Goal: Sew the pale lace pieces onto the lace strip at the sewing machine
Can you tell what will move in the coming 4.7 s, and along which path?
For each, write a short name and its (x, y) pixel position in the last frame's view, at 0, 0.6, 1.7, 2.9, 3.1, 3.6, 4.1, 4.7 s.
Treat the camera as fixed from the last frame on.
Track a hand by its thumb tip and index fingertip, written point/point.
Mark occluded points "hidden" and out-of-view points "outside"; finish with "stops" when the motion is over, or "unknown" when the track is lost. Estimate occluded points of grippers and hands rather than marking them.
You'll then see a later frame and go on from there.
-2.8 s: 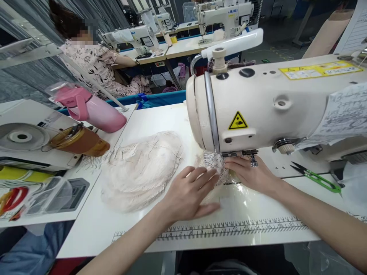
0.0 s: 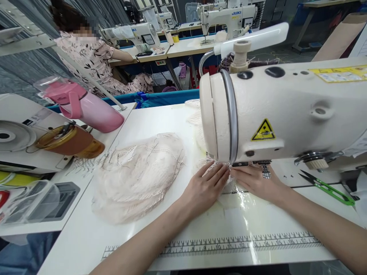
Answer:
pale lace piece: (224, 182) (219, 183) (224, 178) (222, 174) (220, 171) (217, 173) (221, 177) (221, 176)
left hand: (219, 183)/(230, 172) (213, 181)/(225, 170) (222, 186)/(225, 168) (217, 179)/(222, 178) (217, 183)/(222, 181) (220, 187)/(216, 194) (218, 190)/(226, 169) (219, 187)/(225, 169)
right hand: (239, 176)/(230, 174) (237, 176)/(227, 179) (238, 175)/(230, 171) (237, 175)/(226, 174) (232, 179)/(229, 180) (232, 188)/(228, 195) (231, 190)/(225, 194) (233, 187)/(226, 192)

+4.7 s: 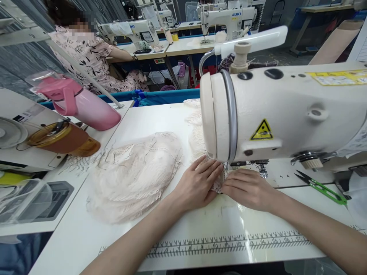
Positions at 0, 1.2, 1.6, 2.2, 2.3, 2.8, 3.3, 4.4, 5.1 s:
pale lace piece: (219, 176) (223, 179) (219, 173) (219, 169) (219, 169) (218, 165) (216, 161) (212, 159) (208, 156)
left hand: (216, 187)/(223, 168) (225, 189)/(229, 171) (218, 180)/(221, 175) (216, 176)/(219, 173) (216, 176)/(220, 171) (218, 179)/(224, 166) (220, 179)/(226, 166) (218, 177)/(223, 166) (218, 176)/(221, 163)
right hand: (231, 187)/(224, 191) (238, 172)/(235, 175) unknown

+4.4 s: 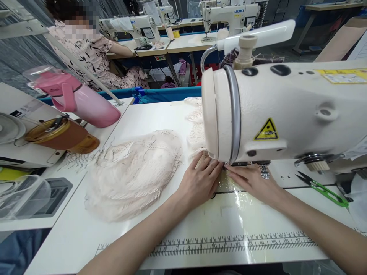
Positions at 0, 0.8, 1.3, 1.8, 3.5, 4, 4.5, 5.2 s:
pale lace piece: (212, 159) (209, 156) (204, 159) (204, 159) (204, 159) (204, 159) (204, 159) hidden
pale lace piece: (135, 173) (135, 173) (132, 172) (81, 164) (223, 198) (224, 196) (225, 197) (218, 186)
left hand: (217, 176)/(223, 166) (218, 176)/(221, 163) (169, 165)/(169, 167) (35, 169)/(55, 166) (229, 191)/(228, 169) (229, 191)/(228, 168) (229, 190)/(231, 170) (218, 223)/(229, 213)
right hand: (232, 176)/(225, 167) (236, 169)/(231, 166) (237, 173)/(236, 169) (238, 171)/(232, 167) unknown

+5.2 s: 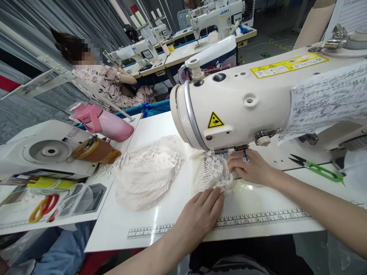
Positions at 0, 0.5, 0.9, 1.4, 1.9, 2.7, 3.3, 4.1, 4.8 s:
pale lace piece: (211, 174) (212, 169) (213, 167) (213, 167) (211, 165) (211, 163) (210, 163) (214, 165) (218, 166)
left hand: (214, 204)/(224, 196) (212, 188)/(219, 185) (219, 172)/(216, 164) (221, 180)/(220, 178) (215, 177)/(219, 179) (220, 178)/(225, 170) (219, 177)/(223, 174) (212, 172)/(217, 167) (218, 172)/(221, 161)
right hand: (236, 164)/(233, 173) (237, 167)/(230, 171) (229, 164)/(228, 166) (232, 170)/(229, 172) (229, 176)/(224, 176) (231, 169)/(226, 168) (229, 171)/(223, 170) (225, 168)/(220, 170) (231, 163)/(219, 165)

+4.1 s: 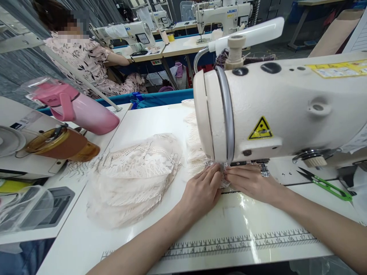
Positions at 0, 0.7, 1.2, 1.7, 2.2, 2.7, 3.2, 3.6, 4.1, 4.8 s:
pale lace piece: (219, 174) (224, 176) (223, 173) (222, 172) (222, 171) (220, 169) (221, 172) (224, 172) (227, 171) (220, 171)
left hand: (217, 182)/(223, 176) (223, 183)/(228, 170) (223, 181)/(228, 169) (219, 184)/(225, 177) (216, 183)/(226, 173) (215, 181)/(224, 172) (220, 183)/(225, 169) (223, 185)/(227, 169) (224, 187)/(229, 172) (214, 180)/(220, 170)
right hand: (233, 179)/(225, 180) (240, 174)/(226, 175) (240, 171)/(227, 171) unknown

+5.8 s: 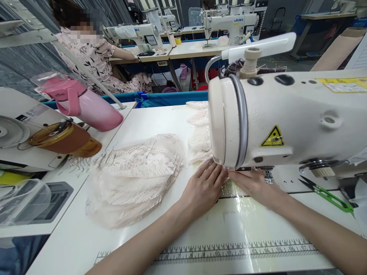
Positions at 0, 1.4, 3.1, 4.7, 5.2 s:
pale lace piece: (221, 168) (214, 164) (200, 157) stops
pale lace piece: (136, 180) (136, 180) (139, 179) (224, 194) (225, 192)
left hand: (223, 183)/(227, 172) (219, 181)/(223, 171) (166, 169)/(161, 164) (228, 185)/(230, 172) (228, 184)/(229, 171)
right hand: (241, 178)/(227, 177) (232, 183)/(226, 170) (241, 175)/(235, 171) unknown

